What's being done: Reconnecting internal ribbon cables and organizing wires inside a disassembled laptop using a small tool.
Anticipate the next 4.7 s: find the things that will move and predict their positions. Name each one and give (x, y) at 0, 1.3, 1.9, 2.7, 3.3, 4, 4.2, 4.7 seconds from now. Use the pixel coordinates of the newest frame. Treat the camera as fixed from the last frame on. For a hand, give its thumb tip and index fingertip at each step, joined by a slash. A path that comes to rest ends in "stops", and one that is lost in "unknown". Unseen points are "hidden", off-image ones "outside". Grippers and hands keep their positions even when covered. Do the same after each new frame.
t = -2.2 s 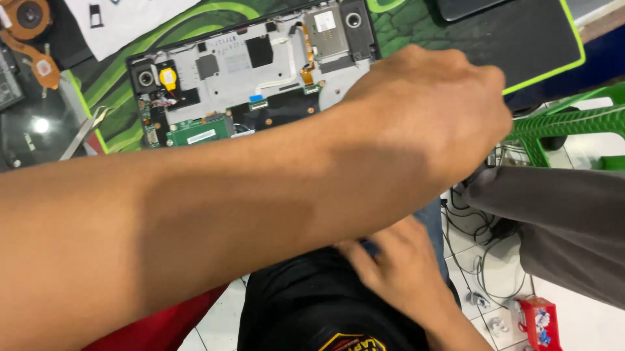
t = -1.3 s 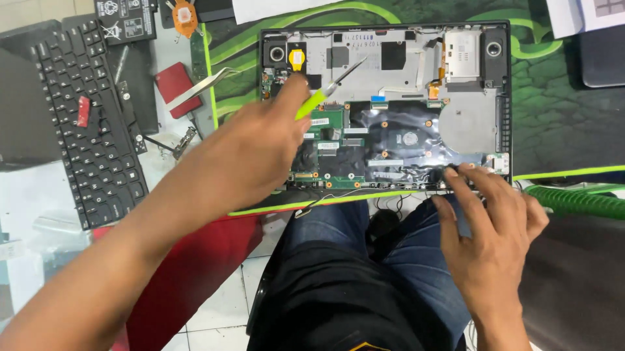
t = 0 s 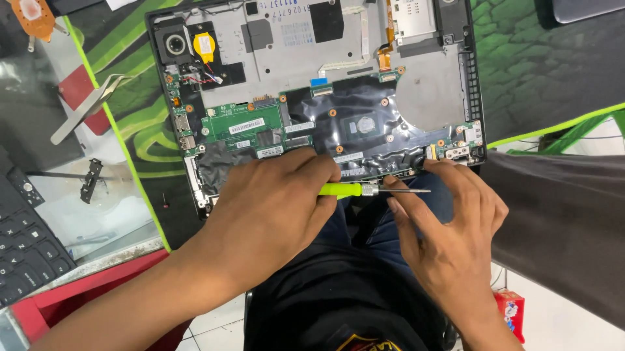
green-handled screwdriver: (367, 190) (383, 179) (386, 166) (358, 171) (361, 168) (360, 175) (367, 176) (363, 170)
left hand: (330, 197)/(328, 186) (352, 187)/(333, 192) (348, 182)/(321, 191) (326, 187)/(299, 204) (322, 184)/(297, 197) (333, 189)/(313, 179) (333, 189)/(318, 185) (331, 189)/(318, 190)
right hand: (397, 196)/(391, 185) (388, 204)/(376, 184) (429, 198)/(375, 187) (414, 203)/(357, 185) (414, 209)/(359, 187) (403, 207)/(359, 185) (401, 204)/(358, 183) (396, 203)/(357, 184)

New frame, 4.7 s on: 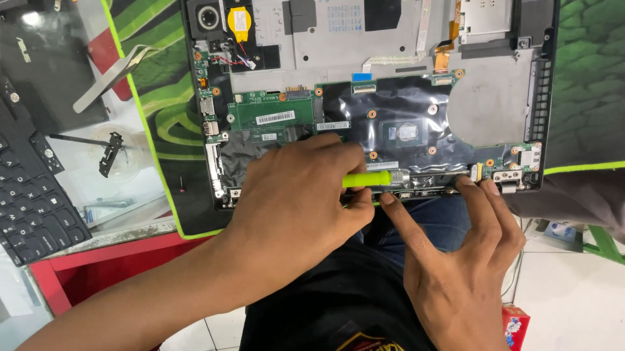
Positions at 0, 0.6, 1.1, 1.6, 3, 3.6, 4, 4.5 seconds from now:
green-handled screwdriver: (397, 177) (406, 172) (402, 174) (384, 211) (392, 185) (399, 200) (413, 206) (410, 210)
left hand: (359, 193)/(345, 192) (349, 184)/(331, 195) (351, 190)/(341, 189) (339, 220)/(332, 204) (339, 201)/(346, 187) (356, 212)/(343, 205) (363, 209)/(340, 208) (360, 210)/(342, 212)
right hand: (428, 218)/(389, 192) (425, 223)/(391, 193) (430, 225)/(397, 197) (433, 226)/(407, 205) (431, 223)/(397, 191) (435, 223)/(395, 209) (434, 228)/(398, 212) (436, 230)/(398, 218)

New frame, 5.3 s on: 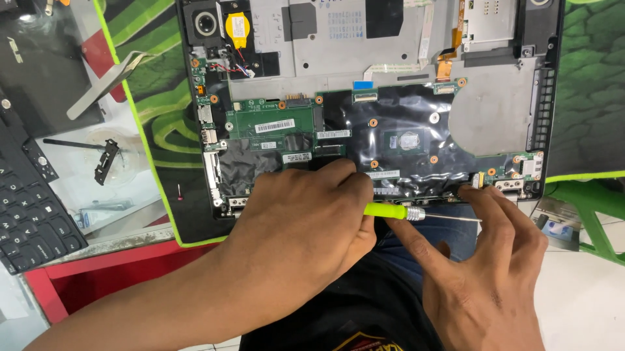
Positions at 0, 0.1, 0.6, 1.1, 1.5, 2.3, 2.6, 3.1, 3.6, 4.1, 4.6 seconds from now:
green-handled screwdriver: (413, 213) (415, 213) (416, 194) (422, 178) (434, 188) (414, 181) (408, 178) (414, 173) (408, 181) (400, 181) (392, 197)
left hand: (361, 214)/(340, 218) (364, 215)/(342, 217) (362, 196)/(343, 207) (365, 194)/(348, 198) (360, 202)/(349, 216) (369, 199)/(343, 202) (370, 200)/(346, 201) (369, 196)/(346, 198) (369, 204)/(347, 201) (368, 201)/(349, 201) (358, 209)/(334, 206)
right hand: (465, 236)/(397, 218) (469, 245)/(397, 214) (479, 241)/(389, 209) (463, 237)/(392, 211) (469, 231)/(396, 213) (406, 205)/(407, 201) (408, 213)/(389, 193) (405, 214)/(395, 197) (394, 209)/(406, 198) (388, 206)/(403, 195) (378, 207)/(399, 193)

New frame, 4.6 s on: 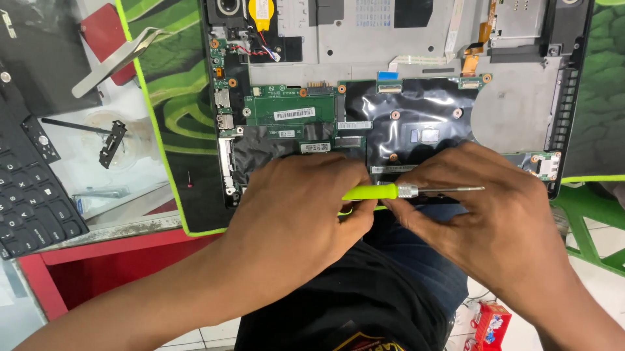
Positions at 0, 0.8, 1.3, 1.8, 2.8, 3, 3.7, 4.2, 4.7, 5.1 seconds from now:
green-handled screwdriver: (403, 191) (299, 157) (239, 151) (291, 175) (290, 156) (292, 155) (302, 161) (302, 160) (295, 157) (289, 153)
black display cable with metal connector: hidden (279, 243) (270, 246) (245, 245) (269, 244) (262, 247) (265, 225) (265, 213) (257, 221) (259, 210)
left hand: (368, 202)/(343, 199) (292, 172)/(281, 176) (241, 173)/(211, 171) (269, 202)/(253, 179) (268, 196)/(248, 184) (270, 196)/(249, 178) (287, 193)/(263, 174) (293, 193)/(267, 174) (285, 188)/(259, 181) (275, 198)/(252, 180)
right hand: (388, 201)/(410, 187) (357, 199)/(371, 188) (355, 199)/(370, 191) (292, 207)/(297, 202) (292, 211)/(290, 197) (291, 211)/(295, 201) (313, 226)/(302, 201) (315, 202)/(322, 208) (318, 192)/(304, 186) (298, 190)/(302, 186)

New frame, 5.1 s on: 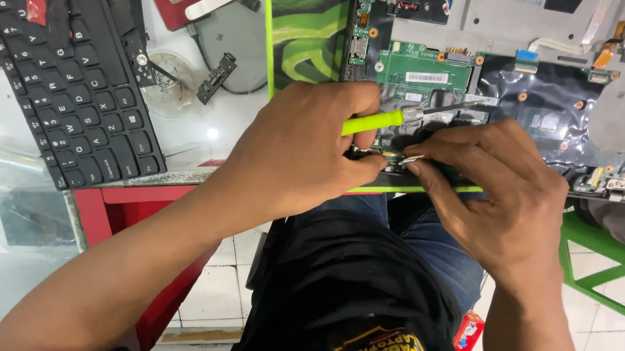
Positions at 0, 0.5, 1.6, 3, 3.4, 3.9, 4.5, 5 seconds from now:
green-handled screwdriver: (409, 115) (411, 116) (408, 112) (413, 118) (412, 114) (418, 120) (407, 236) (416, 235)
black display cable with metal connector: (411, 160) (400, 182) (393, 158) (402, 171) (396, 166) (399, 164) (408, 166) (408, 163)
left hand: (378, 161)/(358, 139) (378, 165)/(358, 134) (365, 167)/(357, 146) (382, 165)/(365, 132) (377, 169)/(363, 134) (377, 166)/(365, 125) (363, 188)/(386, 169) (368, 190)/(390, 169)
right hand: (407, 156)/(417, 150) (413, 154)/(419, 158) (407, 157)/(410, 153) (414, 155)/(427, 162) (406, 166)/(418, 158) (413, 169)/(420, 162) (417, 168)/(420, 158) (418, 174)/(422, 165)

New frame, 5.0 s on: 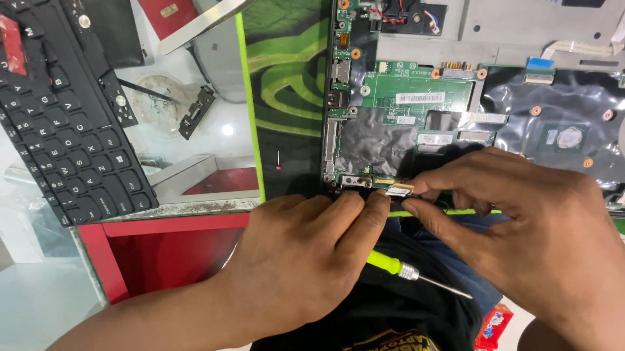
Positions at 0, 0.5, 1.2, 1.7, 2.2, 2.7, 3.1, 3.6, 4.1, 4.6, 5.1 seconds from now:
green-handled screwdriver: (406, 271) (403, 269) (407, 285) (406, 276) (406, 299) (397, 239) (402, 219) (407, 244) (396, 267) (405, 266) (398, 261)
black display cable with metal connector: (399, 190) (410, 203) (409, 193) (405, 186) (401, 200) (390, 194) (391, 192) (392, 187) (393, 190) (389, 188) (388, 185)
left hand: (356, 221)/(379, 198) (365, 217)/(384, 202) (377, 219)/(388, 205) (390, 228)/(389, 203) (396, 222)/(394, 204) (376, 194)/(368, 200) (382, 193)/(365, 198) (367, 189)/(369, 201) (381, 205)/(364, 212) (390, 208)/(385, 199) (390, 212)/(372, 204)
right hand: (411, 201)/(415, 192) (416, 203)/(418, 197) (422, 196)/(421, 189) (423, 193)/(422, 188) (414, 206)/(416, 201) (430, 221)/(415, 202) (430, 225)/(426, 213) (421, 216)/(451, 196) (423, 204)/(434, 203) (414, 196)/(417, 191) (413, 203)/(406, 190)

